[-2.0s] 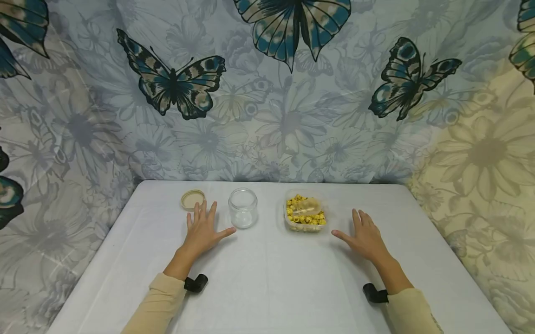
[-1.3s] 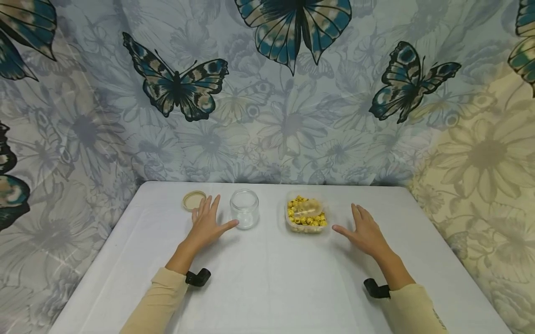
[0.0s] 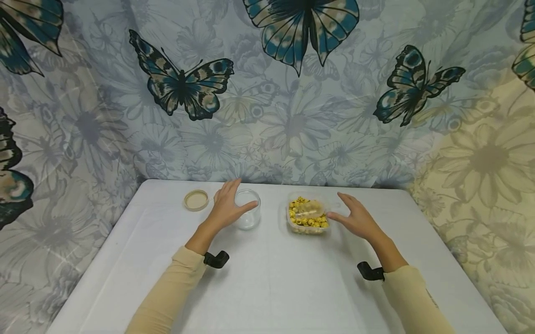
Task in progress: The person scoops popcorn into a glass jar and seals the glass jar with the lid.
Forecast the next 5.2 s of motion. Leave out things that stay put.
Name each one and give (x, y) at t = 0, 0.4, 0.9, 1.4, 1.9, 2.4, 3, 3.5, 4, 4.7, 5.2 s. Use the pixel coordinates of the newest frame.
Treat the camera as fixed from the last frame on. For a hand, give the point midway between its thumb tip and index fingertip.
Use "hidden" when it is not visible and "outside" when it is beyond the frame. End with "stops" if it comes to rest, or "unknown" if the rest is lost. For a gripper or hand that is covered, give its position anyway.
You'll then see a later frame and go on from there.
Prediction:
clear plastic scoop: (313, 211) (313, 211) (313, 211) (313, 211) (313, 211) (313, 211) (315, 209) (330, 200) (329, 208) (322, 213) (321, 216)
left hand: (256, 190) (272, 189) (287, 188) (298, 194) (301, 203) (303, 211) (304, 213) stops
right hand: (341, 203) (338, 201) (339, 199) (343, 198) (345, 199) (344, 201) (344, 202) (355, 182) (350, 192) (348, 203) (345, 210)

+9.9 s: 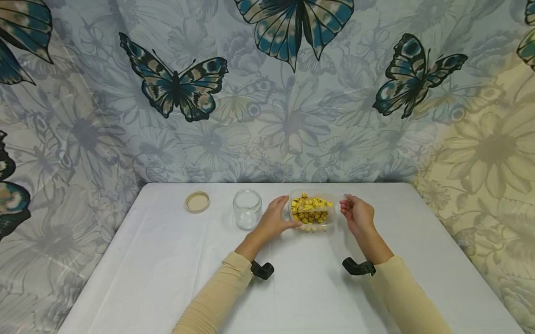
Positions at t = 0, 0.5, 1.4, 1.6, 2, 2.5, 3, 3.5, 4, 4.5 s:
clear plastic scoop: (323, 202) (320, 197) (312, 190) (310, 189) (305, 187) (296, 185) (285, 187) (281, 189) (278, 189) (274, 189)
scoopful of yellow popcorn: (318, 203) (315, 199) (307, 192) (305, 191) (299, 189) (290, 187) (279, 188) (275, 190) (272, 192) (267, 192)
left hand: (302, 210) (302, 205) (294, 197) (292, 195) (284, 194) (271, 192) (261, 193) (252, 199) (251, 204) (252, 205)
right hand: (354, 195) (352, 191) (344, 182) (342, 181) (338, 178) (328, 175) (318, 177) (313, 178) (309, 179) (306, 177)

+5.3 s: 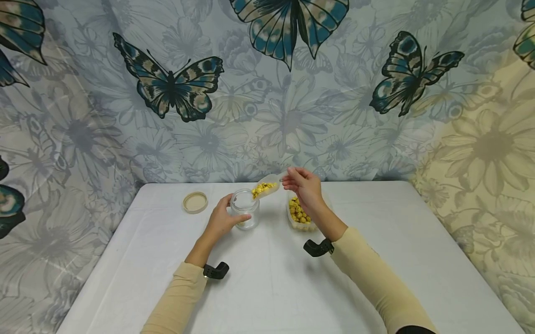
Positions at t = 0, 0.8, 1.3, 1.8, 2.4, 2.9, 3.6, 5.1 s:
clear plastic scoop: (269, 185) (265, 183) (265, 181) (266, 182) (266, 182) (266, 179) (269, 178) (294, 174)
scoopful of yellow popcorn: (263, 188) (258, 187) (247, 220) stops
left hand: (249, 204) (248, 204) (248, 204) (248, 204) (247, 204) (247, 204) (246, 202) (255, 189)
right hand: (295, 168) (289, 164) (287, 163) (289, 164) (290, 164) (293, 165) (299, 164) (328, 161)

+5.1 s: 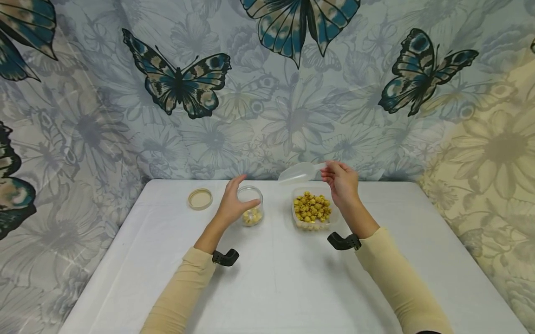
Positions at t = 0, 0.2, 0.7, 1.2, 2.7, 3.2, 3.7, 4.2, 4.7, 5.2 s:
clear plastic scoop: (300, 173) (304, 174) (313, 175) (324, 179) (335, 187) (329, 191) (328, 194) (329, 201) (329, 208) (329, 208)
left hand: (260, 187) (265, 188) (273, 188) (285, 190) (308, 209) stops
right hand: (334, 161) (338, 160) (348, 164) (357, 165) (356, 170) (347, 173) (346, 175) (350, 184) (354, 199) (353, 199)

